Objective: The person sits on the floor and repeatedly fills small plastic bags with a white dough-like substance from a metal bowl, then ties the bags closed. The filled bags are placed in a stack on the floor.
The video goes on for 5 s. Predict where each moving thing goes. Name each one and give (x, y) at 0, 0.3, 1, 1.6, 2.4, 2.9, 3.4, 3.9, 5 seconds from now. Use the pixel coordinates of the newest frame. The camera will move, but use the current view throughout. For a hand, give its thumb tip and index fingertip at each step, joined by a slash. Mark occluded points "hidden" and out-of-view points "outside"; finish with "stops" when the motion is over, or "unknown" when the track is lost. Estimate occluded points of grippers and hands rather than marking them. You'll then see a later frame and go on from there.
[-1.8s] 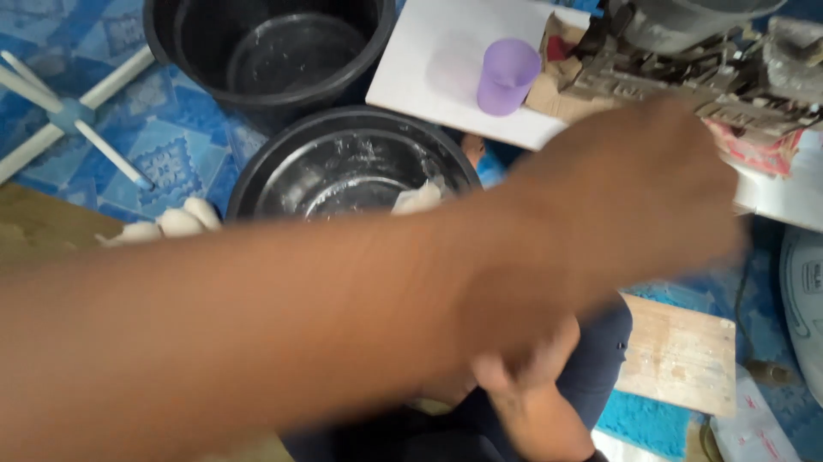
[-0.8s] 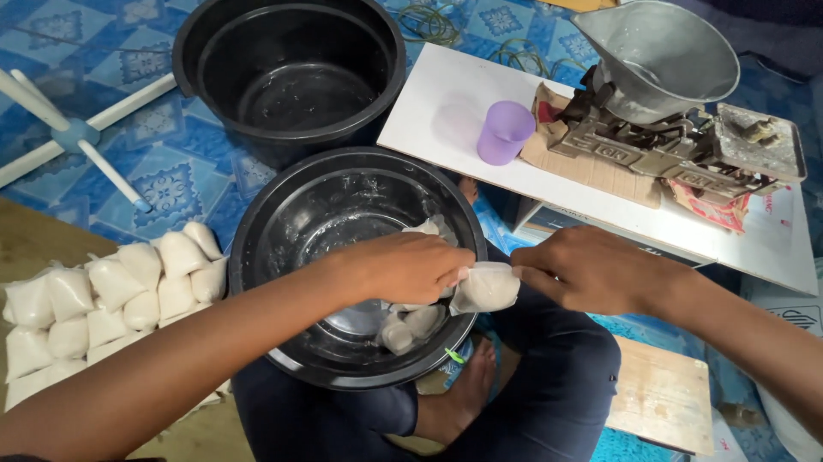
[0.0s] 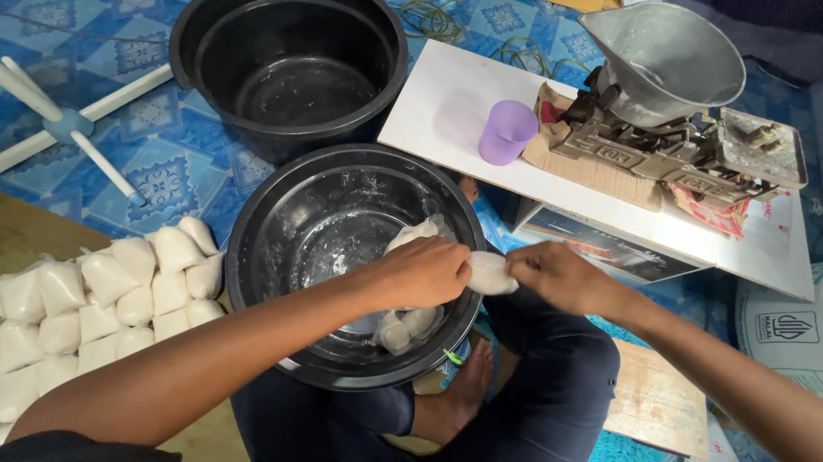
small plastic bag of white filling: (490, 273) (477, 275) (481, 291) (488, 313) (462, 277) (462, 281) (473, 292) stops
left hand: (465, 259)/(442, 290) (462, 263)/(448, 278) (534, 236)/(534, 251) (460, 326)/(460, 314) (450, 246)/(449, 274) (455, 278)/(444, 300) (462, 275)/(468, 274) (465, 273)/(465, 281) (470, 284)/(468, 265)
right hand: (511, 269)/(504, 282) (500, 266)/(505, 289) (513, 275)/(524, 300) (524, 312)/(517, 316) (487, 245)/(496, 283) (480, 266)/(488, 296) (492, 277)/(493, 304) (499, 274)/(482, 292) (491, 284)/(516, 247)

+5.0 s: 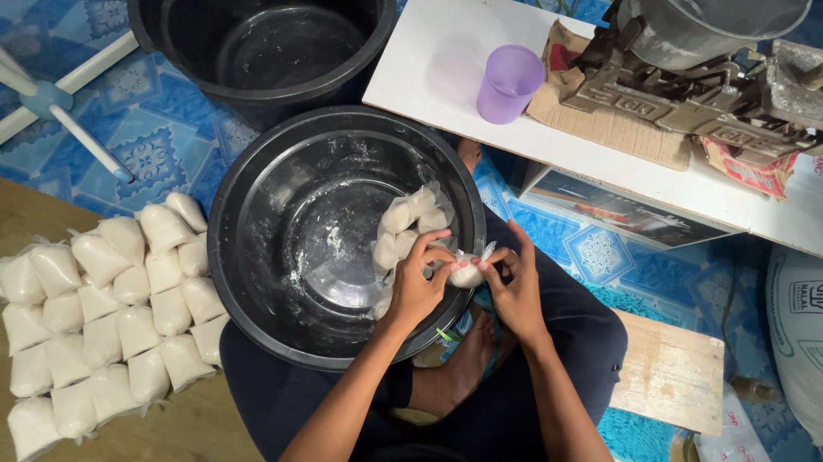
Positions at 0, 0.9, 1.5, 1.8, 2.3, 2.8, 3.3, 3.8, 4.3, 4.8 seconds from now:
left hand: (457, 263)/(454, 243) (475, 274)/(472, 265) (468, 271)/(471, 271) (465, 274)/(468, 272) (470, 274)/(473, 271) (468, 276)/(466, 267) (466, 275)/(468, 259) (462, 280)/(470, 270) (463, 273)/(466, 270) (453, 259)/(459, 253)
right hand: (481, 263)/(509, 221) (479, 264)/(476, 263) (473, 271)/(473, 267) (473, 262)/(474, 262) (475, 261)/(473, 260) (474, 270)/(469, 268) (475, 277)/(469, 276) (475, 276)/(472, 275) (472, 276)/(477, 277) (475, 279)/(476, 284)

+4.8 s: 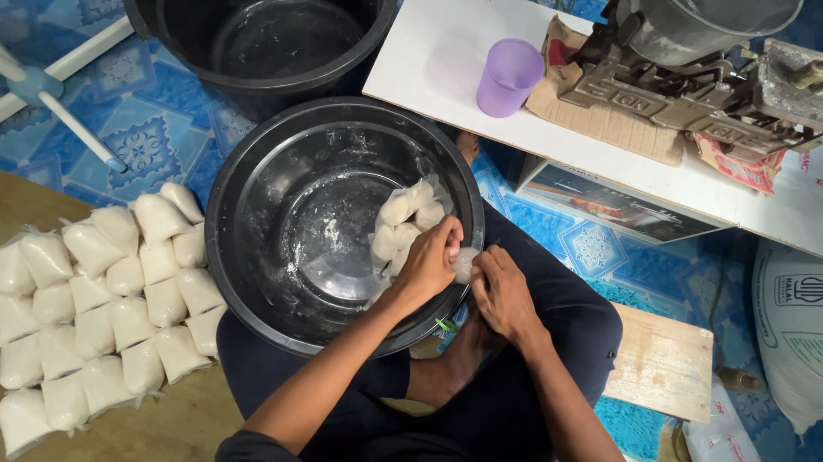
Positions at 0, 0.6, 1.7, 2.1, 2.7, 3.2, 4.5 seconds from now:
small plastic bag of white filling: (465, 266) (468, 268) (475, 270) (471, 282) (471, 295) (468, 296) (475, 273)
left hand: (453, 249)/(460, 243) (467, 266)/(466, 257) (467, 243)/(468, 250) (484, 283)/(479, 247) (482, 277)/(473, 273) (469, 270)/(464, 279) (480, 258)/(474, 262)
right hand: (475, 269)/(476, 274) (489, 265)/(484, 275) (483, 269)/(494, 293) (493, 271)/(503, 293) (489, 283)/(489, 278) (478, 290)/(492, 303) (485, 264)/(495, 276)

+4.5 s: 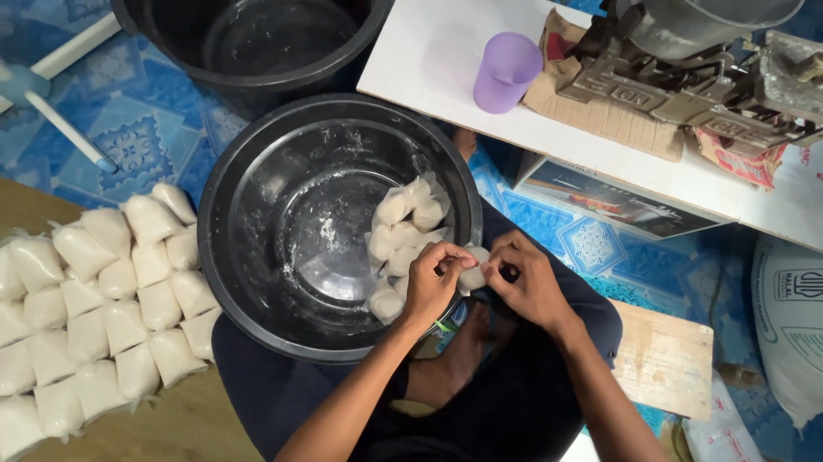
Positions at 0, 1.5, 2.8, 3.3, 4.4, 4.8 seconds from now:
small plastic bag of white filling: (472, 272) (488, 259) (480, 264) (473, 268) (468, 264) (473, 281)
left hand: (477, 258)/(471, 261) (485, 244)/(483, 242) (486, 244)/(493, 247) (479, 249)/(471, 219) (477, 257)/(483, 236) (478, 251)/(487, 252)
right hand: (482, 264)/(493, 275) (498, 232)/(497, 249) (485, 241)/(486, 235) (479, 248)/(481, 240) (481, 258)/(482, 256) (485, 272)/(489, 269)

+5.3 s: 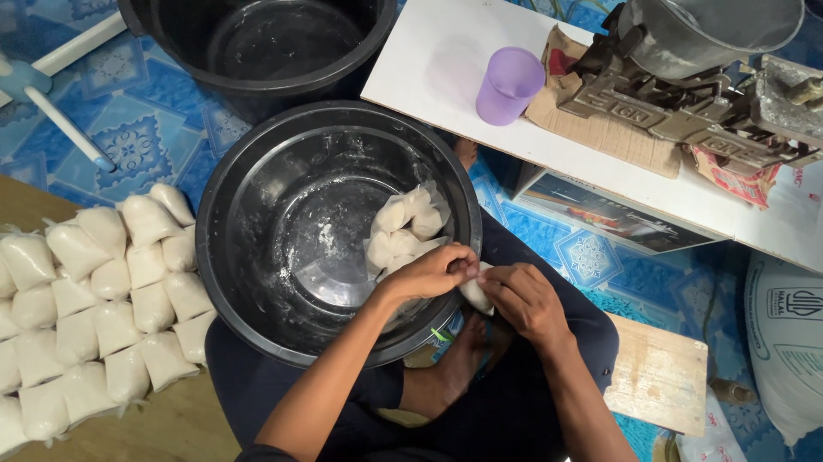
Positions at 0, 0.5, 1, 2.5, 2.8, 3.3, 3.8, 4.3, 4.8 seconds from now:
small plastic bag of white filling: (477, 293) (470, 278) (470, 272) (471, 279) (462, 280) (457, 278) (479, 276) (458, 261) (462, 254)
left hand: (473, 272)/(475, 274) (467, 270)/(459, 274) (461, 271)/(457, 266) (465, 255)/(458, 261) (480, 296)/(464, 251) (490, 297)/(446, 259) (355, 335)/(369, 253) (337, 298)/(330, 304) (333, 298)/(328, 305)
right hand: (481, 286)/(482, 286) (475, 277)/(477, 273) (484, 270)/(487, 274) (484, 272)/(486, 284) (481, 276)/(480, 288) (455, 338)/(465, 279) (477, 321)/(454, 262) (494, 300)/(483, 245) (467, 278)/(504, 188)

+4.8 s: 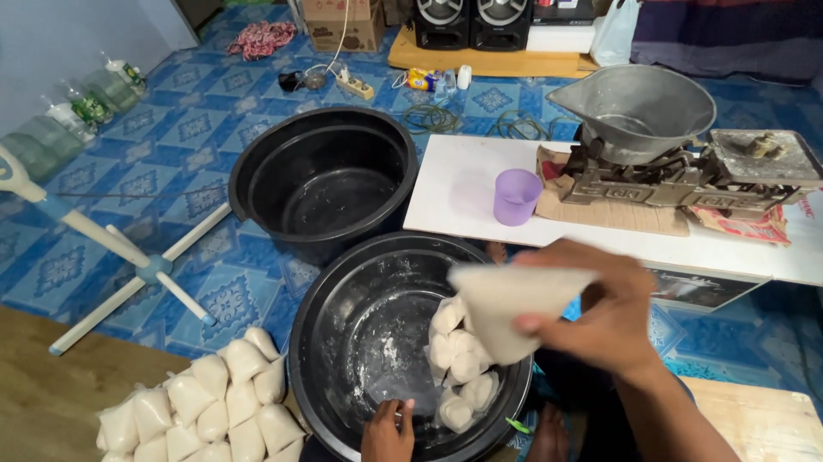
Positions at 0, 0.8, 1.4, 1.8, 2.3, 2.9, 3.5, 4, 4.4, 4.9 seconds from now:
small plastic bag of white filling: (511, 305) (508, 294) (504, 291) (490, 301) (399, 364) outside outside outside outside outside
left hand: (411, 402)/(407, 412) (411, 401)/(408, 413) (412, 403)/(408, 416) (376, 403)/(389, 406) outside outside outside outside outside outside
right hand: (517, 319)/(525, 261) (516, 298)/(524, 252) (518, 288)/(470, 295) (505, 296)/(456, 307) (400, 361)/(375, 376) outside outside outside outside outside

